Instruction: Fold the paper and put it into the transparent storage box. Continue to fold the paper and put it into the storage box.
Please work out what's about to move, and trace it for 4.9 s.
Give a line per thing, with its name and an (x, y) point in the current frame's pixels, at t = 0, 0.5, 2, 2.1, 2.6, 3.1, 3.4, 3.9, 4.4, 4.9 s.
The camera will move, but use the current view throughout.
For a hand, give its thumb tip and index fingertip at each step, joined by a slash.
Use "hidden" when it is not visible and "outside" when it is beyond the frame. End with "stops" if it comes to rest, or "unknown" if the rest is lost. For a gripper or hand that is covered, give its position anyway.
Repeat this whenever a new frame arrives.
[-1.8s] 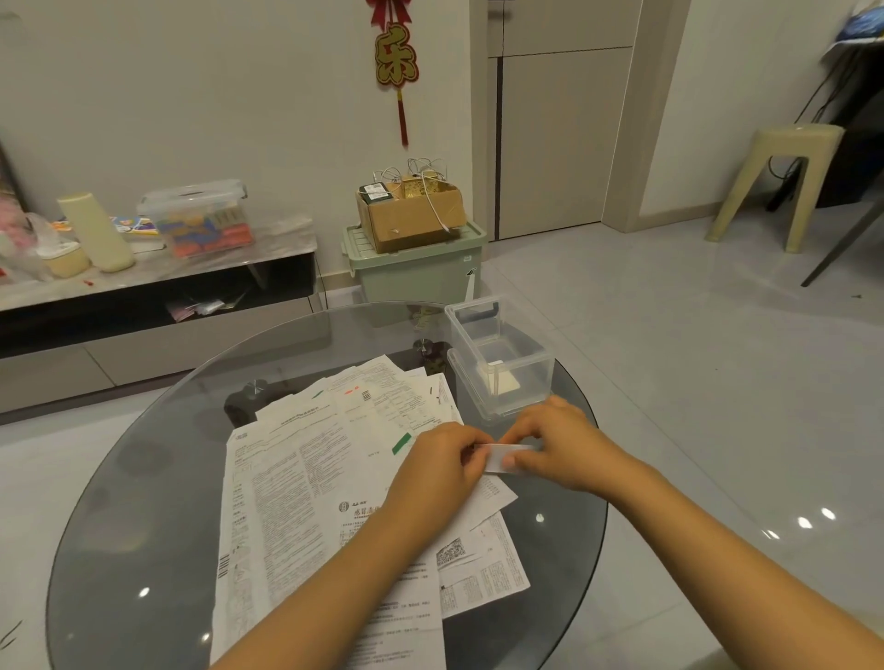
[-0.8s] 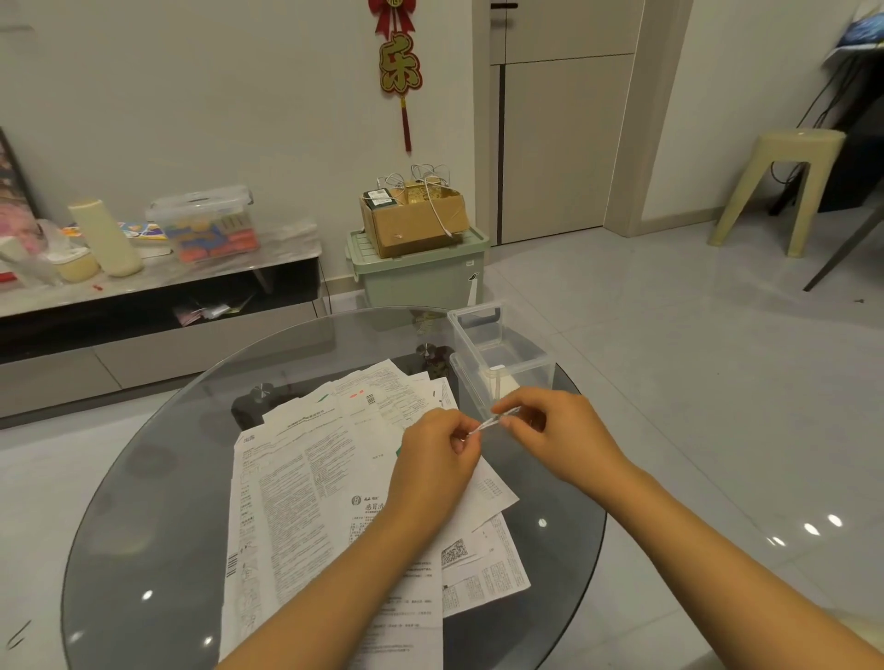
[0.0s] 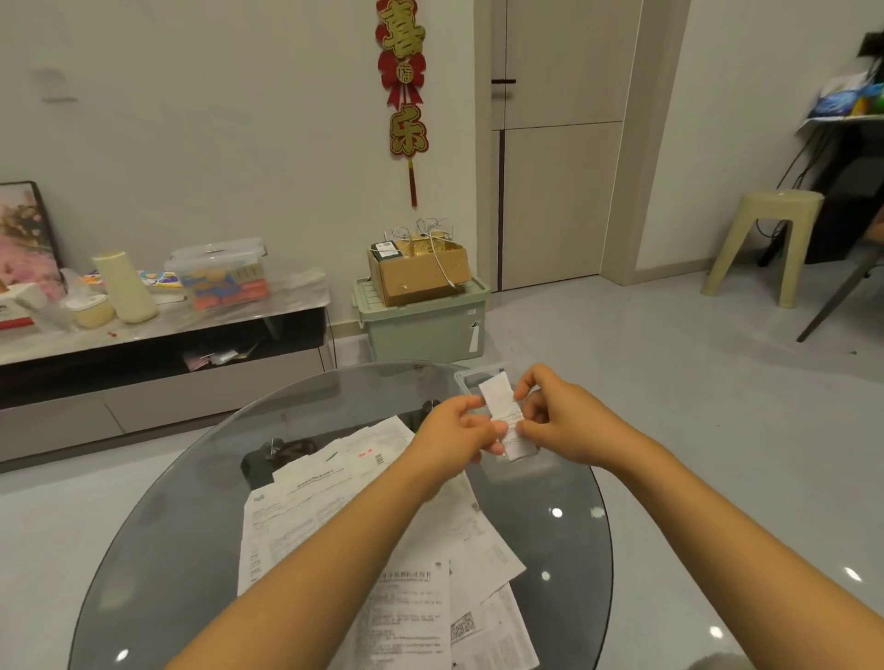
small folded white paper: (507, 414) (512, 380) (521, 433) stops
long narrow printed leaflet: (403, 622) (403, 622) (403, 622) (403, 622) (403, 622) (403, 622) (407, 658) (403, 526) (423, 546) (415, 553)
left hand: (503, 421)/(497, 402) (505, 378)/(482, 331) (531, 421)/(516, 393) (528, 422)/(515, 395) (517, 403)/(504, 388) (433, 531)/(431, 508) (415, 595)/(412, 536) (391, 512)/(379, 459) (408, 584)/(400, 514) (399, 592)/(413, 539)
right hand: (517, 419)/(515, 396) (527, 378)/(518, 365) (540, 404)/(532, 389) (539, 401)/(533, 388) (515, 396)/(511, 382) (435, 510)/(426, 491) (419, 571)/(411, 533) (407, 493)/(412, 495) (411, 513)/(405, 463) (415, 607)/(395, 551)

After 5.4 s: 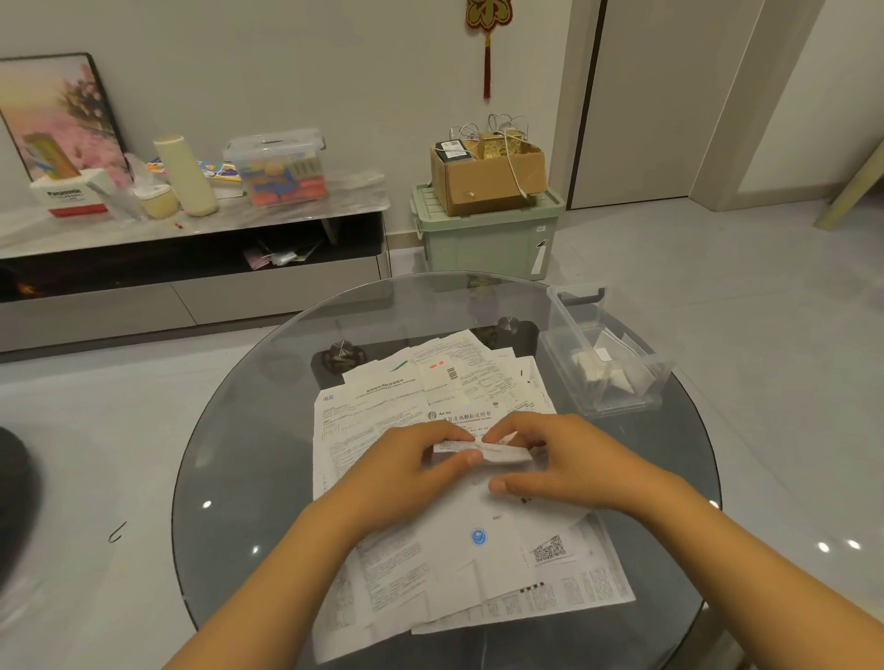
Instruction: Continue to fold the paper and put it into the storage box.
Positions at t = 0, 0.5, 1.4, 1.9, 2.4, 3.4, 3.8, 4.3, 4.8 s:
long narrow printed leaflet: (481, 445) (468, 428) (474, 432) (470, 438) (487, 463) (478, 451) (479, 454) (508, 408) (595, 316)
left hand: (479, 446)/(486, 445) (461, 441)/(439, 369) (461, 422)/(463, 428) (458, 444)/(457, 403) (470, 442)/(475, 436) (474, 452)/(482, 439) (472, 445)/(488, 436) (500, 391)/(518, 390) (592, 302)/(606, 306)
right hand: (488, 479)/(481, 443) (489, 438)/(492, 395) (490, 417)/(485, 417) (491, 443)/(474, 409) (512, 472)/(490, 439) (489, 449)/(484, 422) (482, 451)/(480, 429) (525, 395)/(523, 398) (616, 313)/(608, 310)

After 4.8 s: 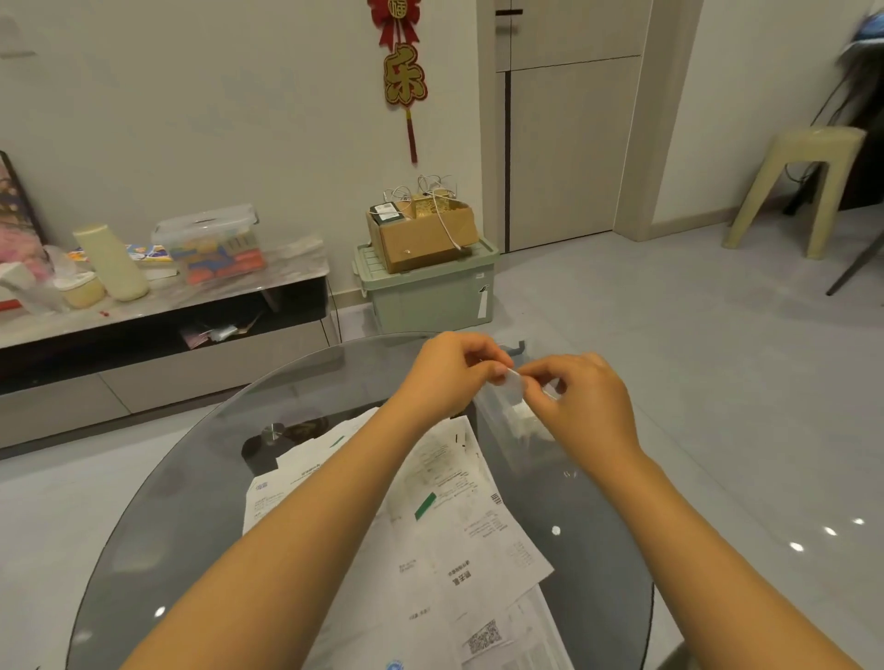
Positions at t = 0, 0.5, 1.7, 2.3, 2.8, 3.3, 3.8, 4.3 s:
long narrow printed leaflet: (512, 373) (533, 399) (536, 411) (544, 410) (531, 407) (532, 415) (533, 423) (533, 423)
printed leaflet with blue round logo: (376, 594) (376, 594) (376, 594) (376, 594) (376, 594) (376, 594) (382, 594) (392, 563)
left hand: (502, 364)/(514, 367) (518, 377)/(530, 390) (517, 407)/(535, 394) (530, 407)/(542, 409) (516, 378)/(525, 385) (455, 445)/(469, 435) (388, 572)/(384, 529) (404, 569)/(402, 498)
right hand: (524, 373)/(518, 370) (558, 387)/(543, 385) (555, 382)/(545, 391) (561, 383)/(549, 391) (550, 380)/(541, 383) (473, 445)/(465, 435) (412, 551)/(402, 525) (414, 631)/(387, 557)

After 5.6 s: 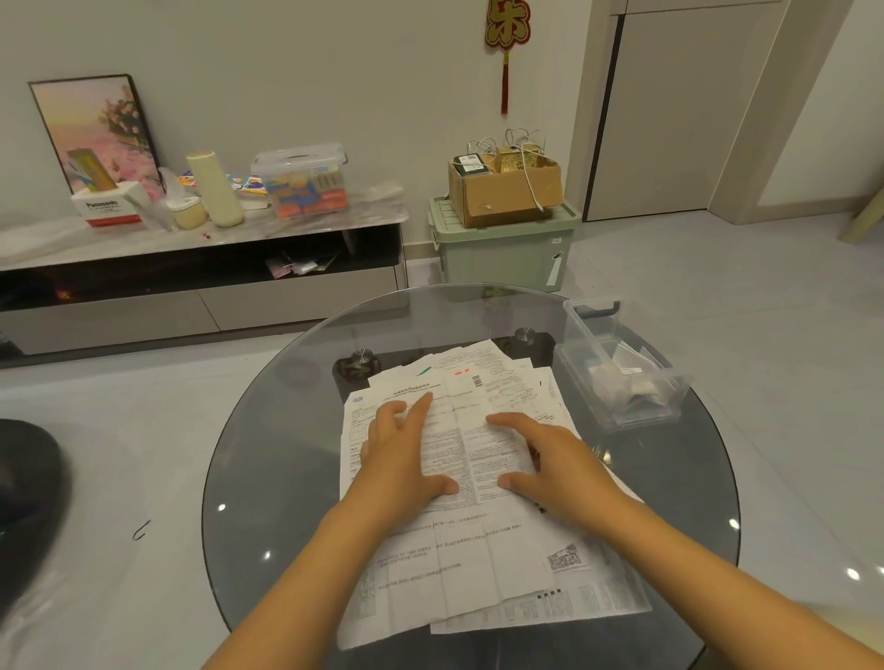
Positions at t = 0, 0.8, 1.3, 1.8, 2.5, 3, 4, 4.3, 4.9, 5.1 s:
printed leaflet with blue round logo: (463, 463) (503, 438) (495, 440) (493, 446) (494, 464) (497, 459) (507, 433) (536, 393) (630, 336) (642, 345)
left hand: (460, 476)/(431, 389) (506, 470)/(511, 461) (485, 457)/(479, 420) (478, 472)/(484, 438) (485, 466)/(492, 464) (491, 465)/(489, 422) (505, 414)/(510, 416) (528, 361)/(540, 368) (620, 342)/(617, 347) (640, 344)/(640, 355)
right hand: (494, 472)/(485, 412) (528, 469)/(511, 437) (506, 448)/(517, 420) (523, 452)/(517, 404) (496, 484)/(492, 456) (500, 471)/(504, 437) (529, 421)/(530, 430) (560, 384)/(558, 387) (670, 326)/(658, 328) (682, 332)/(666, 337)

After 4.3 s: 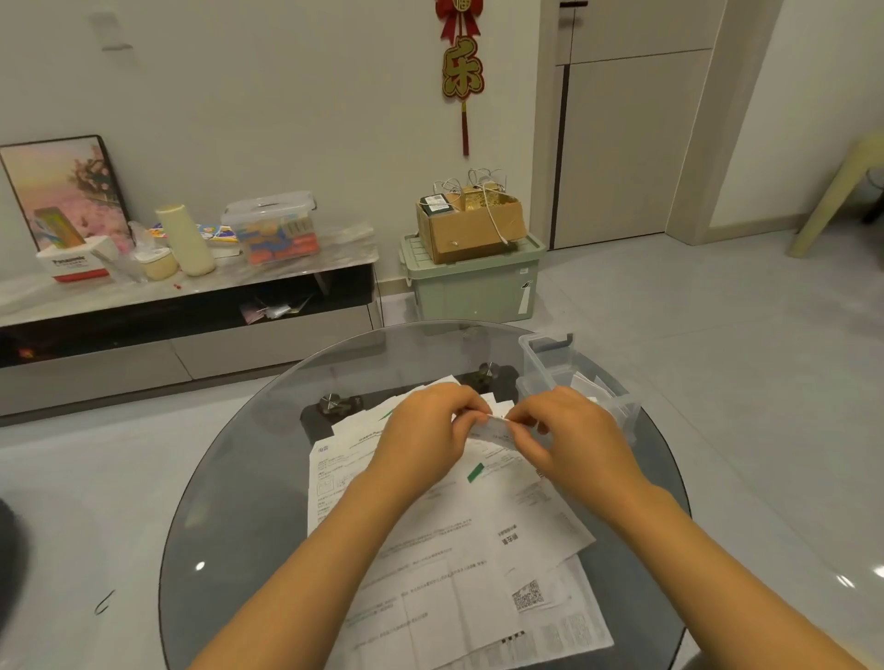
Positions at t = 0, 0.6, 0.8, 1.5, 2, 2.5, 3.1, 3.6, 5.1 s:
printed leaflet with blue round logo: (497, 428) (586, 360) (599, 366) (590, 380) (587, 385) (587, 375) (584, 386) (585, 394) (589, 402)
large creased printed sheet: (418, 553) (418, 553) (418, 553) (418, 553) (418, 553) (418, 553) (418, 553) (418, 553) (423, 497)
left hand: (480, 401)/(493, 407) (569, 375)/(568, 379) (588, 375)/(592, 385) (572, 390)/(562, 405) (572, 387)/(562, 405) (567, 387)/(555, 387) (573, 392)/(554, 400) (571, 378)/(574, 399) (459, 542)/(470, 487)
right hand: (511, 421)/(511, 424) (612, 358)/(602, 360) (624, 362)/(612, 367) (608, 371)/(596, 374) (610, 374)/(604, 378) (612, 370)/(602, 368) (615, 383)/(603, 386) (615, 386)/(598, 389) (476, 571)/(453, 512)

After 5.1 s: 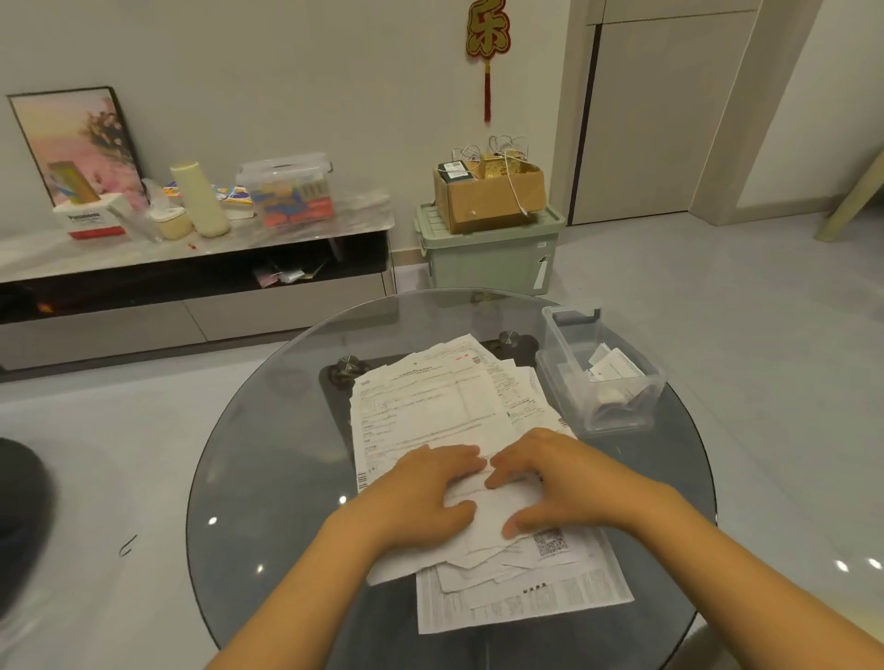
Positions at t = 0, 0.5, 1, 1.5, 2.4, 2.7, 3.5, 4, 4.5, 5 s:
large creased printed sheet: (435, 463) (437, 455) (458, 443) (442, 420) (458, 436) (452, 426) (457, 442) (481, 467) (489, 484) (494, 446)
left hand: (479, 502)/(490, 451) (473, 545)/(481, 487) (418, 447)/(424, 430) (405, 427)/(390, 408) (434, 486)/(438, 424) (423, 456)/(443, 446) (424, 468)/(389, 393) (441, 464)/(451, 420) (500, 529)/(497, 450) (478, 462)/(486, 469)
right hand: (497, 529)/(474, 473) (502, 485)/(504, 494) (515, 394)/(510, 389) (494, 429)/(514, 373) (477, 467)/(465, 421) (476, 454)/(461, 436) (491, 458)/(497, 391) (515, 476)/(503, 434) (512, 463)/(497, 466) (496, 475)/(489, 440)

